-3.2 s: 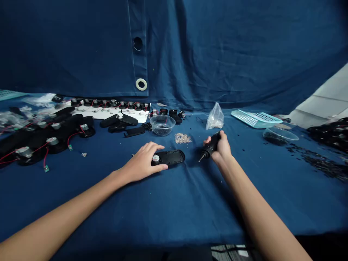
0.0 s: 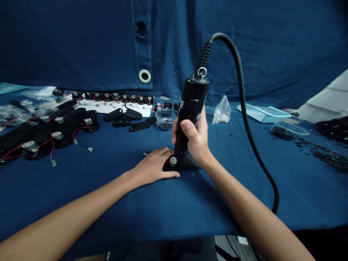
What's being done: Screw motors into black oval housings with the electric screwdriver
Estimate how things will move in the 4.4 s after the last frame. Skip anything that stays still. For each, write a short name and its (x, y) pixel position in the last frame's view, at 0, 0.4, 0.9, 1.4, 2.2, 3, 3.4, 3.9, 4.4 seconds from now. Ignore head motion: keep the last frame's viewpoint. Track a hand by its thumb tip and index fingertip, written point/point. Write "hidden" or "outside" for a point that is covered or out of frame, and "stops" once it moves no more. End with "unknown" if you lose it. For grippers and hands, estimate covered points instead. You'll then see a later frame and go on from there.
black corded electric screwdriver: (190, 112) (183, 117) (188, 114) (234, 107) (230, 120) (235, 111) (234, 112) stops
left hand: (181, 175)/(175, 158) (180, 175)/(178, 149) (181, 175)/(178, 152) (181, 175)/(179, 154) (179, 175)/(178, 154) (164, 153)/(165, 154) (155, 156)/(156, 158) (150, 140)/(149, 140) (159, 146)/(161, 145)
right hand: (182, 118)/(183, 109) (166, 147)/(169, 132) (170, 139)/(171, 137) (233, 111)/(204, 120) (251, 110)/(222, 120) (252, 106)/(219, 118) (252, 105)/(218, 118) (249, 106)/(218, 118) (249, 105)/(218, 118)

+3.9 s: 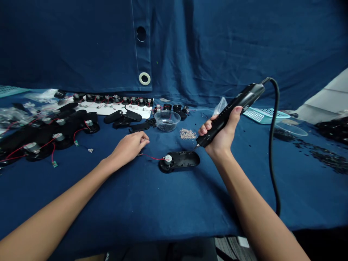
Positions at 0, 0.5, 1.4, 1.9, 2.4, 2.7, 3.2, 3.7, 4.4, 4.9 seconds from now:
black corded electric screwdriver: (231, 114) (229, 115) (228, 115) (227, 116) (227, 117) (226, 117) (224, 118) (223, 118) (220, 120) (219, 119)
left hand: (149, 141)/(148, 142) (158, 147)/(160, 146) (155, 147)/(153, 140) (145, 157)/(145, 156) (149, 152)/(148, 150) (148, 150)/(149, 148) (151, 152)/(150, 151) (152, 152)/(150, 152) (153, 149)/(150, 145) (158, 154)/(152, 149)

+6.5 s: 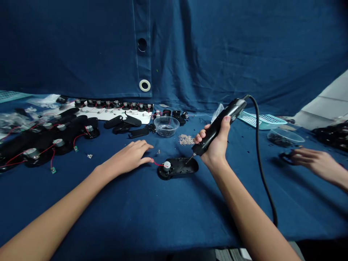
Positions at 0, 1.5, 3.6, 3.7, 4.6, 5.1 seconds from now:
black corded electric screwdriver: (219, 127) (227, 145) (216, 152) stops
black oval housing with motor: (178, 167) (91, 118) (104, 128) stops
black oval housing: hidden hidden (129, 149) (133, 151) (148, 167) (150, 171)
small motor in black mount with red wire: (287, 158) (287, 158) hidden hidden (172, 165) (171, 165)
left hand: (153, 159)/(155, 150) (99, 119)/(94, 121) (128, 134)/(138, 137) (137, 137)/(148, 139) (151, 170)/(153, 157) (149, 178)/(156, 165)
right hand: (230, 117)/(208, 128) (224, 138)/(221, 142) unknown

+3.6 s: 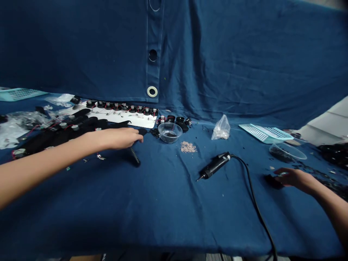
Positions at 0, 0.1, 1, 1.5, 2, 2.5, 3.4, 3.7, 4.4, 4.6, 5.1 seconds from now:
black oval housing: (134, 154) (138, 157) (150, 173) (151, 177) (158, 179) (160, 180) (160, 181) (161, 181) (163, 182) (165, 195) (175, 183)
small motor in black mount with red wire: hidden hidden (172, 176) (171, 176) (171, 175) (171, 176) (171, 176) (171, 177) (170, 181) (166, 174) (162, 177)
left hand: (134, 141)/(143, 143) (143, 144)/(152, 145) (152, 175)/(155, 163) (151, 183)/(157, 171) (159, 190)/(161, 180) (160, 191)/(163, 182) (161, 192)/(163, 182) (161, 191)/(163, 183) (171, 182)/(180, 181) (170, 178)/(170, 174) (169, 185)/(171, 161)

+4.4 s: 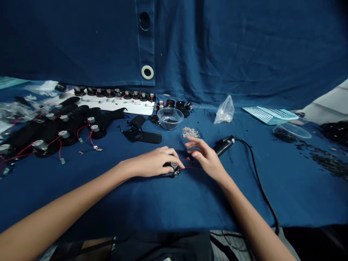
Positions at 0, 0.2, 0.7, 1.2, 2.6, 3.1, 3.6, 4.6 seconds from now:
black oval housing: (166, 170) (170, 182) (181, 171) (182, 165) (181, 164) stops
small motor in black mount with red wire: (175, 168) (170, 162) stops
left hand: (175, 170)/(185, 168) (174, 165)/(173, 161) (173, 173)/(174, 148) (175, 180)/(174, 159) (170, 166)/(168, 160) (169, 167)/(166, 160) (169, 124)/(168, 125) (174, 114)/(173, 116)
right hand: (190, 153)/(187, 139) (194, 147)/(191, 140) (197, 145)/(194, 146) (181, 166)/(179, 151) unknown

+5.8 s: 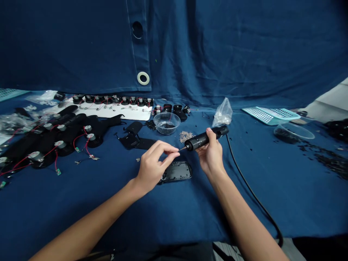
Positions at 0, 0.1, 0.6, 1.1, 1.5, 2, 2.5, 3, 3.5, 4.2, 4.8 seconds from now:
black corded electric screwdriver: (206, 138) (205, 139) (201, 140) (199, 141) (200, 141) (199, 143) (226, 136) (212, 145) (210, 147) (208, 150) (208, 150)
left hand: (177, 153)/(177, 152) (177, 153)/(177, 153) (176, 154)/(176, 154) (175, 156)/(179, 149) (178, 158)/(178, 144) (173, 154)/(174, 154) (172, 179)/(170, 158) (169, 181)/(169, 162) (165, 177)/(164, 170) (163, 174)/(161, 170) (163, 174)/(161, 169)
right hand: (209, 129)/(208, 136) (209, 129)/(208, 136) (203, 131)/(204, 139) (198, 133)/(199, 138) (200, 133)/(198, 138) (198, 134)/(197, 140) (230, 127)/(224, 128) (212, 134)/(215, 140) unknown

